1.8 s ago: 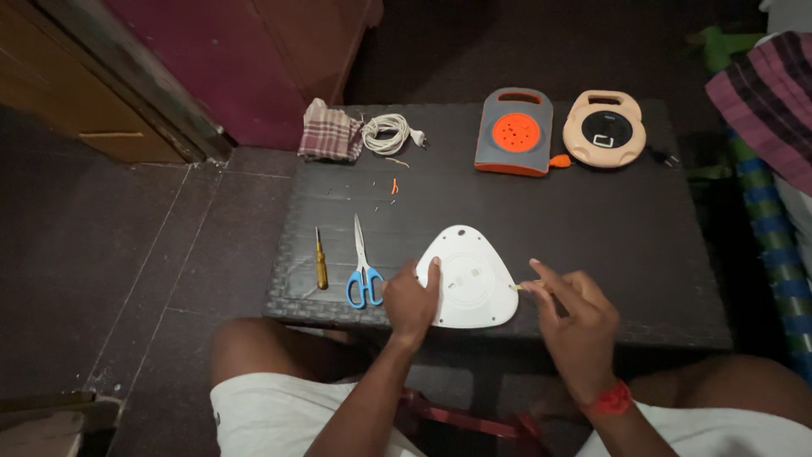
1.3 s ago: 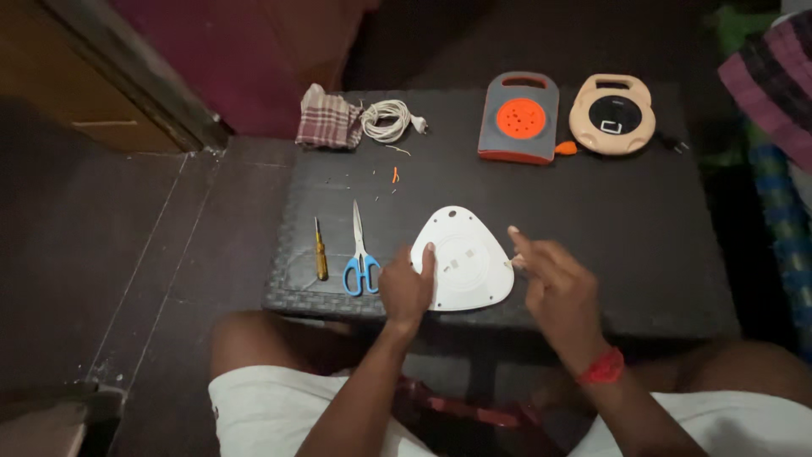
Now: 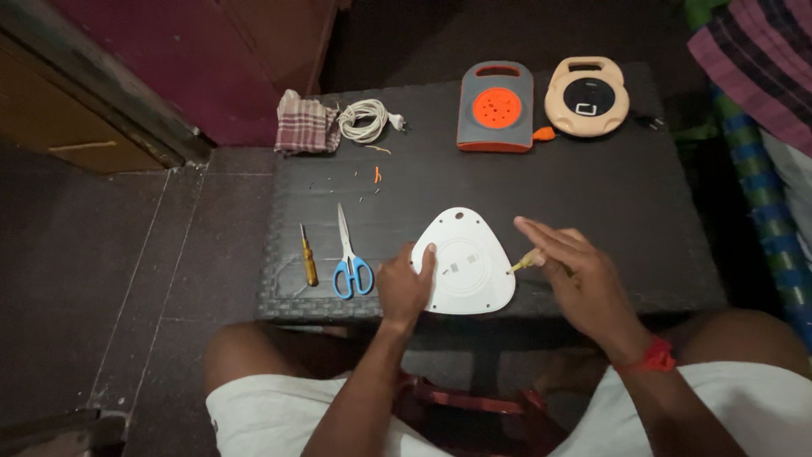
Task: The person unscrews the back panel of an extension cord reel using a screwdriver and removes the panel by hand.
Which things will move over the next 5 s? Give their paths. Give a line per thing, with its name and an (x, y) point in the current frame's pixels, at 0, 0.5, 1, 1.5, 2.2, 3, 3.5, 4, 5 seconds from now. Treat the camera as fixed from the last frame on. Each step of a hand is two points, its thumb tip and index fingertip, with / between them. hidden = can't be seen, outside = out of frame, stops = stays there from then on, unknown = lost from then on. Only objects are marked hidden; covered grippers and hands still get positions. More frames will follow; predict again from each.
right hand: (533, 254)/(518, 222) (533, 262)/(520, 249) (535, 260)/(520, 242) (540, 267)/(512, 253) (541, 255)/(521, 244) (541, 262)/(521, 248) (535, 254)/(524, 236) (533, 255)/(517, 244) (532, 267)/(516, 250)

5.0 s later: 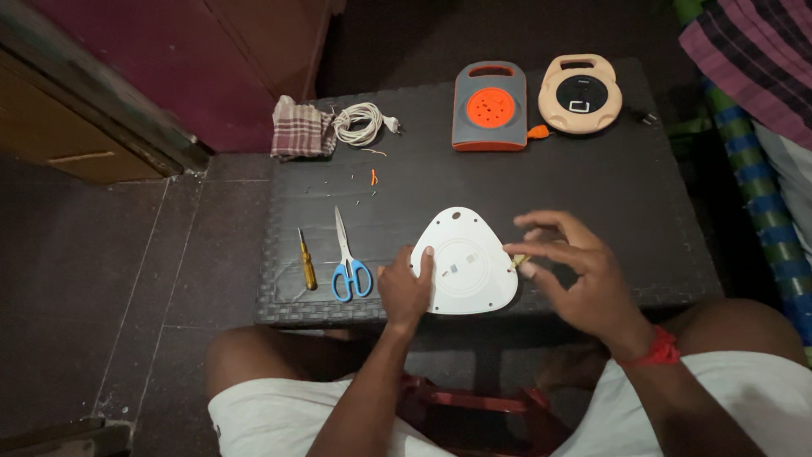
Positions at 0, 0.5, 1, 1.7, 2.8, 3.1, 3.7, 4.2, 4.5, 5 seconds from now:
white triangular extension cord reel: (463, 263) (464, 262) (460, 261) (464, 278) (466, 267) (466, 265) (465, 264) (468, 263) (465, 260) (441, 246)
yellow-handled screwdriver: (520, 259) (522, 256) (527, 241) (528, 242) (530, 242) (538, 243) (530, 245) (539, 259) (538, 263) (515, 250)
left hand: (430, 251)/(419, 255) (432, 248)/(420, 257) (428, 250)/(418, 249) (444, 276)/(407, 249) (493, 312)/(478, 256) (491, 309)/(479, 257) (493, 313)/(482, 259) (493, 312)/(483, 258) (491, 307)/(482, 254) (459, 261)/(438, 236)
right hand: (527, 268)/(511, 251) (533, 255)/(511, 239) (542, 232)/(524, 214) (525, 237)/(520, 218) (535, 228)/(534, 220) (542, 227)/(542, 222) (519, 249)/(526, 239) (533, 259)/(542, 253) (533, 263)/(539, 252) (516, 256)/(512, 241)

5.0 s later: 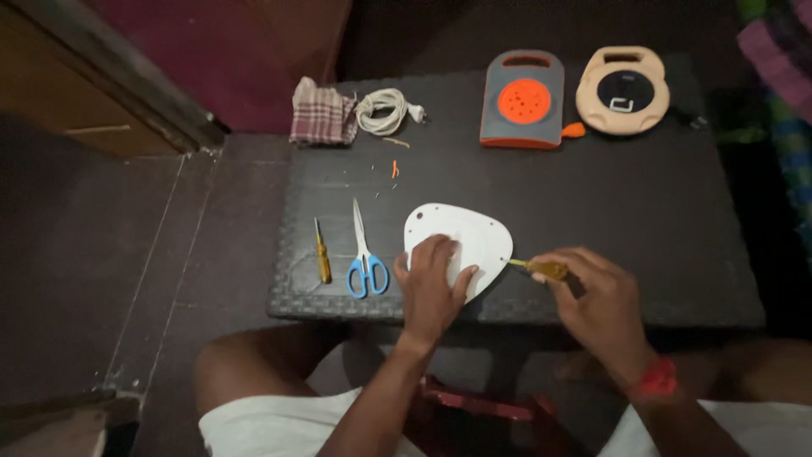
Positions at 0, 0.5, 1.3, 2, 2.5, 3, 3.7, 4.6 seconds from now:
white triangular extension cord reel: (455, 251) (454, 250) (459, 254) (454, 269) (455, 271) (453, 271) (435, 265) (434, 272)
yellow-handled screwdriver: (539, 267) (529, 241) (512, 264) (524, 277) (518, 282) (514, 285) (508, 275) (508, 266)
left hand: (475, 269)/(453, 241) (485, 282)/(450, 234) (487, 290)/(466, 234) (493, 290)/(462, 241) (491, 295)/(463, 242) (492, 298)/(461, 244) (481, 286)/(477, 249) (488, 289)/(479, 255)
right hand: (539, 273)/(537, 257) (531, 243)/(530, 203) (533, 260)/(499, 233) (530, 267)/(531, 248) (538, 278)/(514, 261) (522, 276)/(521, 258) (530, 278)/(518, 261) (495, 261)/(505, 247)

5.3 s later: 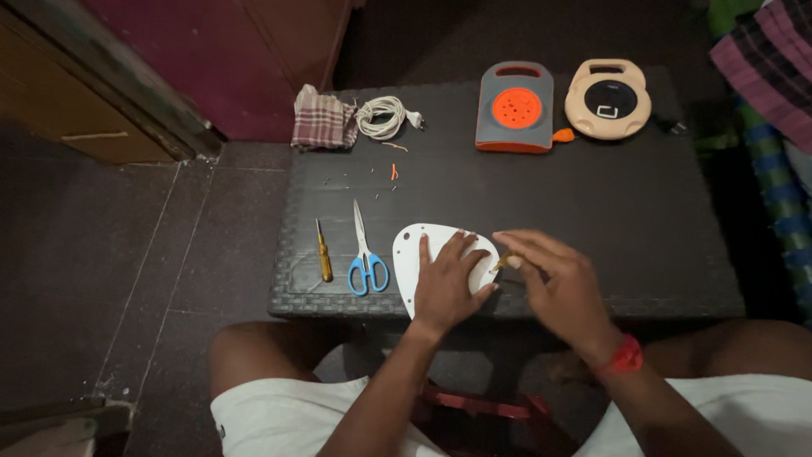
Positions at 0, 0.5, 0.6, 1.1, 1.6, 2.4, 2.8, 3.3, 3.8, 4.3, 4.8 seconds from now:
white triangular extension cord reel: (443, 270) (443, 268) (443, 269) (446, 266) (450, 262) (453, 264) stops
yellow-handled screwdriver: (505, 263) (497, 255) (498, 252) (498, 249) (506, 253) (512, 252) (511, 259) (514, 253) (515, 251) (518, 248) (551, 230)
left hand: (493, 289)/(484, 254) (494, 289)/(482, 250) (494, 292)/(482, 253) (492, 293)/(481, 244) (490, 287)/(482, 234) (493, 293)/(484, 233) (494, 293)/(485, 234) (494, 293)/(486, 234) (495, 294)/(487, 238) (500, 296)/(488, 233) (495, 284)/(436, 217)
right hand: (514, 259)/(495, 236) (505, 251)/(492, 234) (511, 243)/(489, 227) (504, 252)/(488, 227) (505, 259)/(495, 233) (522, 252)/(507, 239) (518, 261)/(509, 252) (524, 252)/(513, 237) (525, 251)/(512, 231) (524, 255)/(513, 231) (571, 216)/(564, 196)

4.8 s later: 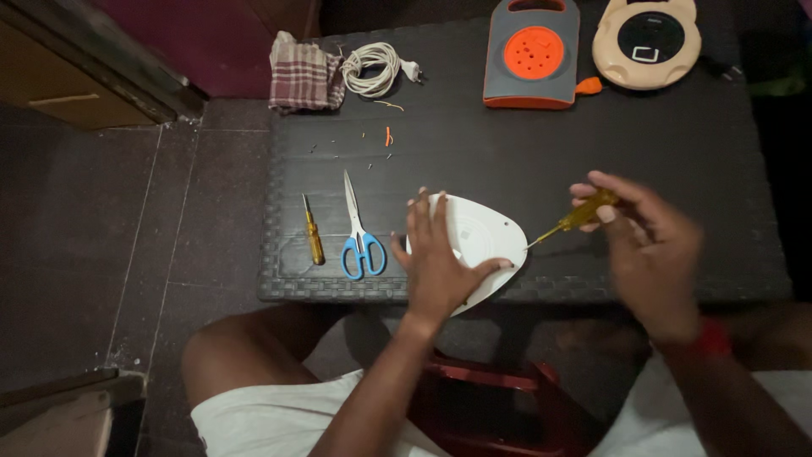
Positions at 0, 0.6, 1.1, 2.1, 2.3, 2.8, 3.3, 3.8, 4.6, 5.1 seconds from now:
white triangular extension cord reel: (466, 249) (480, 254) (487, 254) (504, 260) (515, 268) (521, 265) (517, 266) (518, 266) (524, 266) (533, 268)
yellow-handled screwdriver: (576, 217) (585, 209) (581, 208) (604, 205) (611, 211) (559, 222) (504, 235) (491, 245) (480, 249) (471, 256)
left hand: (507, 270)/(439, 194) (489, 255)/(433, 199) (492, 255)/(442, 196) (483, 245)/(460, 213) (493, 252)/(466, 221) (498, 258)/(477, 220) (497, 258)/(473, 220) (498, 258)/(474, 221) (502, 260)/(484, 220) (504, 261)/(490, 223)
right hand: (602, 201)/(595, 175) (612, 192)/(609, 168) (601, 195)/(601, 172) (639, 180)/(639, 161) (655, 178)/(654, 158) (592, 201)/(596, 169) (518, 239)/(520, 215) (503, 247)/(502, 225) (469, 257)/(482, 238) (477, 259)/(449, 234)

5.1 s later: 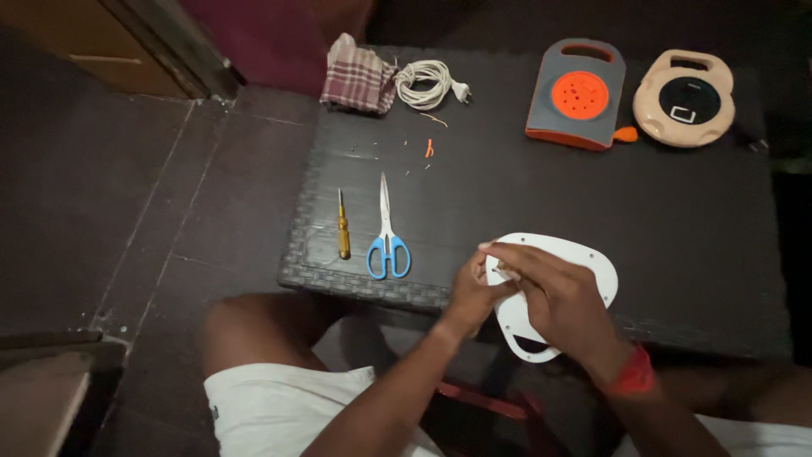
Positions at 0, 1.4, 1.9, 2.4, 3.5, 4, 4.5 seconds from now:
yellow-handled screwdriver: (506, 268) (510, 263) (506, 262) (509, 261) (519, 256) stops
right hand: (510, 272)/(488, 244) (530, 260)/(513, 246) (524, 262)/(513, 249) (523, 259)/(512, 245) (527, 259)/(517, 232) (540, 251)/(524, 232) (538, 267)/(530, 241)

